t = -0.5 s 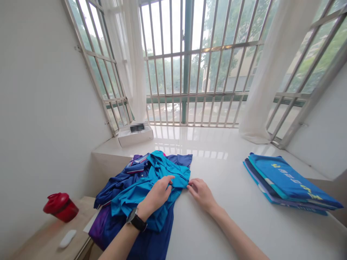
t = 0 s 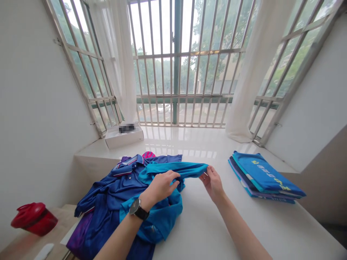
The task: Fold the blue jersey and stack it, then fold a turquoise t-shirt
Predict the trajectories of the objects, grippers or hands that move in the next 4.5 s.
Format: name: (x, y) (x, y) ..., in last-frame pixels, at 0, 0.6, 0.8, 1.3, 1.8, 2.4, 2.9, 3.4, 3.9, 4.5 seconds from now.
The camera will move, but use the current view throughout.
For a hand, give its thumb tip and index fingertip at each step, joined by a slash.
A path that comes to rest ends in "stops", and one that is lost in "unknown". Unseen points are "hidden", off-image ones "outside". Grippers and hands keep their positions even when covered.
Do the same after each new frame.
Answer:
turquoise t-shirt: (162, 199) (168, 193) (166, 198) (174, 190) (182, 190) (185, 181) (186, 176) (189, 174) (192, 177) (189, 177)
left hand: (178, 182)/(181, 177) (159, 168)/(163, 164) (158, 170)/(158, 163) (167, 208)/(171, 190) (165, 168)/(164, 170) (169, 172)/(169, 172) (181, 208)/(183, 180) (187, 201)/(186, 173) (183, 197)/(184, 173) (176, 173)/(177, 179)
right hand: (206, 166)/(203, 169) (231, 164)/(229, 162) (193, 180)/(193, 174) (201, 177)/(198, 174) (222, 169)/(223, 163) (173, 216)/(172, 203) (192, 179)/(191, 181) (192, 173)/(194, 182) (188, 197)/(181, 183) (201, 182)/(197, 181)

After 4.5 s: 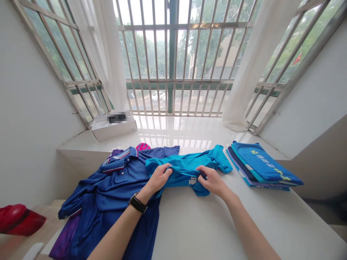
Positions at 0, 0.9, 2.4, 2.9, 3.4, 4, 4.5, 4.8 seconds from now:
turquoise t-shirt: (187, 172) (189, 171) hidden outside outside (193, 210) (193, 197) (192, 196)
left hand: (173, 169)/(174, 174) (187, 191)/(192, 185) outside (71, 227)/(99, 223) (68, 221)/(68, 218) (163, 183)/(162, 174) (162, 180)/(160, 170) (157, 211)/(151, 219)
right hand: (200, 176)/(196, 175) (181, 180)/(182, 185) unknown

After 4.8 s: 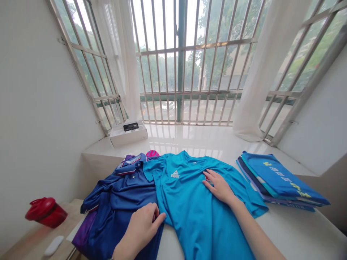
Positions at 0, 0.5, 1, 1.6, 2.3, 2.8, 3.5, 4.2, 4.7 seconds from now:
turquoise t-shirt: (198, 204) (203, 205) (203, 209) (206, 211) (191, 218) (190, 215) (188, 213) (187, 205) (189, 203)
left hand: (163, 214)/(157, 221) (155, 189)/(162, 188) (182, 216)/(177, 218) (186, 198)/(187, 193) outside/(122, 241) (156, 170)/(153, 169) (144, 156)/(145, 153) (175, 171)/(168, 162) (178, 169)/(171, 160)
right hand: (203, 181)/(203, 172) (204, 180)/(203, 174) (205, 180)/(203, 174) (204, 180)/(203, 174) (205, 181)/(203, 174) (207, 185)/(204, 176) (207, 178)/(205, 174) (204, 181)/(205, 171) (224, 175)/(226, 170)

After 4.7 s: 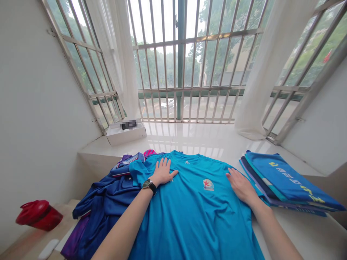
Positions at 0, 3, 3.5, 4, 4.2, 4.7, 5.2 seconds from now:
turquoise t-shirt: (190, 206) (189, 228) (187, 225) (186, 222) (187, 224) (185, 224) (185, 222)
left hand: (178, 170)/(170, 160) outside/(121, 253) unknown

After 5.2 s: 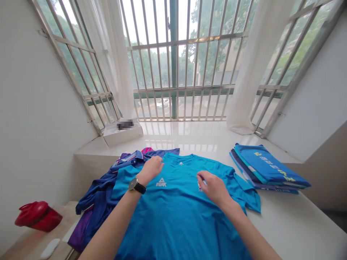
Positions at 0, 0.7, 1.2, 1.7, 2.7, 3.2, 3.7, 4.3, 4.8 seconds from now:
turquoise t-shirt: (182, 207) (189, 198) (189, 196) (190, 195) (189, 192) (182, 191) (178, 190) stops
left hand: (162, 163)/(163, 163) (180, 167)/(175, 156) (180, 168)/(175, 156) (180, 168)/(176, 156) (214, 169)/(210, 160) (217, 162)/(219, 168) (218, 165)/(217, 173) (213, 160)/(219, 162) (207, 160)/(211, 162)
right hand: (199, 177)/(197, 178) (224, 163)/(222, 163) (239, 182)/(238, 182) (245, 168)/(244, 166) (245, 163)/(245, 160) (231, 165)/(230, 158) (220, 173)/(219, 169) (221, 181)/(224, 184) (215, 175)/(212, 178)

